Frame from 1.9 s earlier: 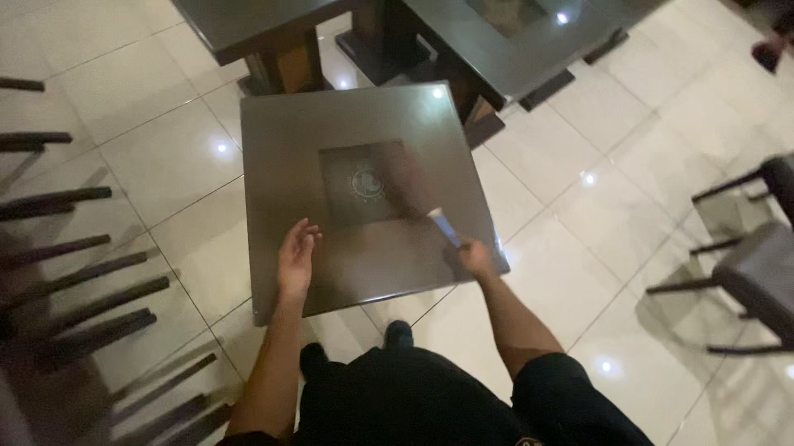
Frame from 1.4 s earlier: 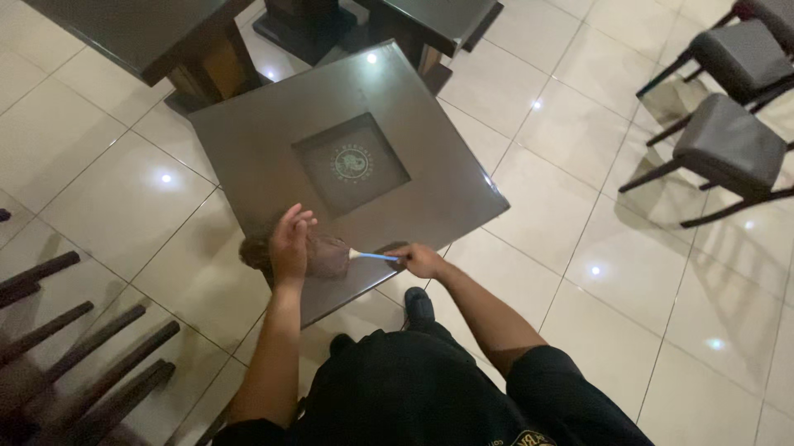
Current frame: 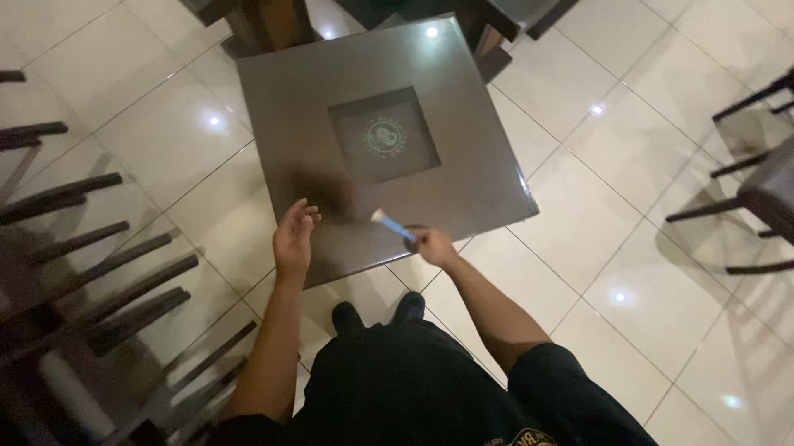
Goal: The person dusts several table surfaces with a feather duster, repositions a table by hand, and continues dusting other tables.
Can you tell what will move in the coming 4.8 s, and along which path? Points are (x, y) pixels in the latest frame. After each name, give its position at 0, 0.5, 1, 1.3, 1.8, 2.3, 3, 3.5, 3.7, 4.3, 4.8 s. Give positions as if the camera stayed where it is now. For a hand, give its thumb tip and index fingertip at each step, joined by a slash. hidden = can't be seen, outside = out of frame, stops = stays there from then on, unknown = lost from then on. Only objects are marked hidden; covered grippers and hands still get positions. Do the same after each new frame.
brown feather duster with blue handle: (347, 202) (458, 140) (472, 160) (497, 176) (519, 186) (426, 222) (383, 192) (374, 144) (337, 162) (345, 133) (478, 59)
left hand: (307, 219)/(303, 204) (293, 248)/(286, 232) (349, 205)/(347, 189) (368, 188)/(369, 172) (367, 184)/(373, 169) (365, 180)/(371, 165) (335, 177)/(339, 162) (300, 179)/(300, 164) (302, 182)/(301, 166) (306, 184)/(304, 171) (295, 191)/(291, 180)
right hand: (417, 243)/(409, 236) (465, 198)/(463, 193) (504, 223)/(504, 215) (497, 248)/(499, 239) (513, 252)/(516, 248) (478, 273)/(477, 269) (440, 235)/(439, 230) (411, 198)/(415, 201) (400, 195)/(401, 193) (402, 173)/(401, 174) (477, 101)/(481, 99)

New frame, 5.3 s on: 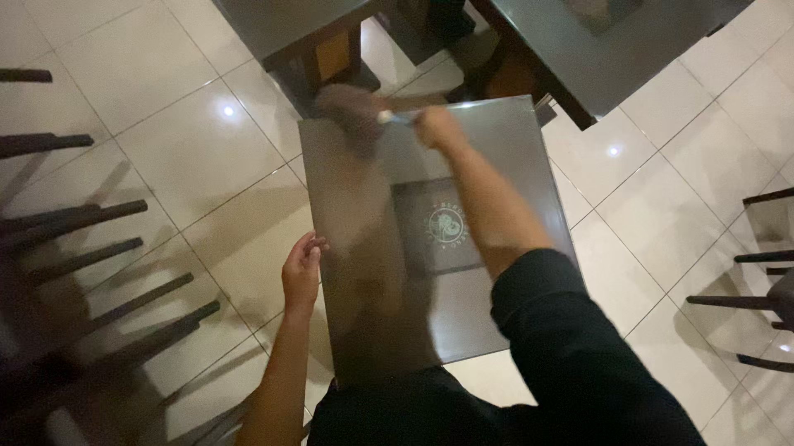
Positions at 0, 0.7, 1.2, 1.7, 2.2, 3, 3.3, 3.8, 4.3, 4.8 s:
brown feather duster with blue handle: (367, 114) (375, 119) (541, 119) (583, 277) (565, 200) (561, 176) (597, 304) (621, 288) (515, 317) (455, 334)
left hand: (318, 249)/(315, 233) (330, 242)/(328, 226) (350, 233)/(351, 217) (393, 236)/(399, 222) (434, 243)/(441, 229) (460, 245)/(466, 230) (458, 243)/(464, 227) (453, 248)/(460, 231) (451, 266)/(460, 247) (397, 290)/(402, 268)
right hand: (421, 126)/(417, 126) (433, 141)/(427, 134) (554, 175)/(552, 169) (620, 278)/(618, 284) (601, 229)/(596, 222) (586, 216)/(575, 204) (630, 283)/(626, 289) (636, 306)/(641, 302) (582, 322)/(577, 318) (510, 326)/(505, 316)

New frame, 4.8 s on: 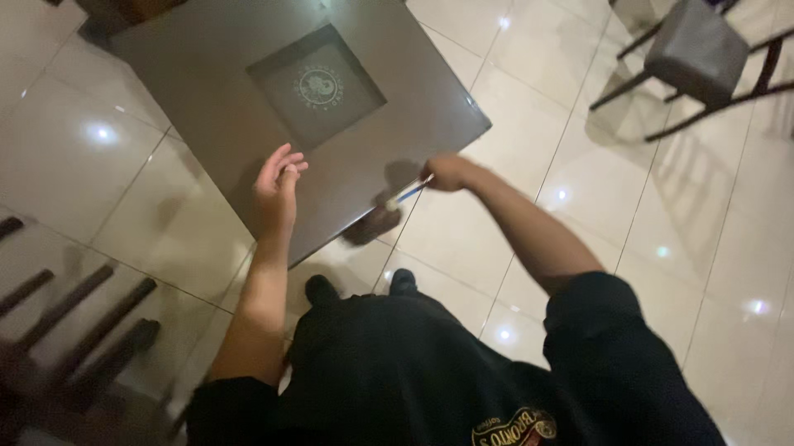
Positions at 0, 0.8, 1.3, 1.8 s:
brown feather duster with blue handle: (383, 214) (311, 261) (315, 266) (208, 182)
left hand: (291, 169)/(289, 148) (285, 221)/(271, 202) (234, 253)/(223, 242) (171, 258)/(159, 246)
right hand: (428, 186)/(422, 181) (365, 221)/(370, 216) (344, 232)/(346, 221) (230, 156)/(242, 150)

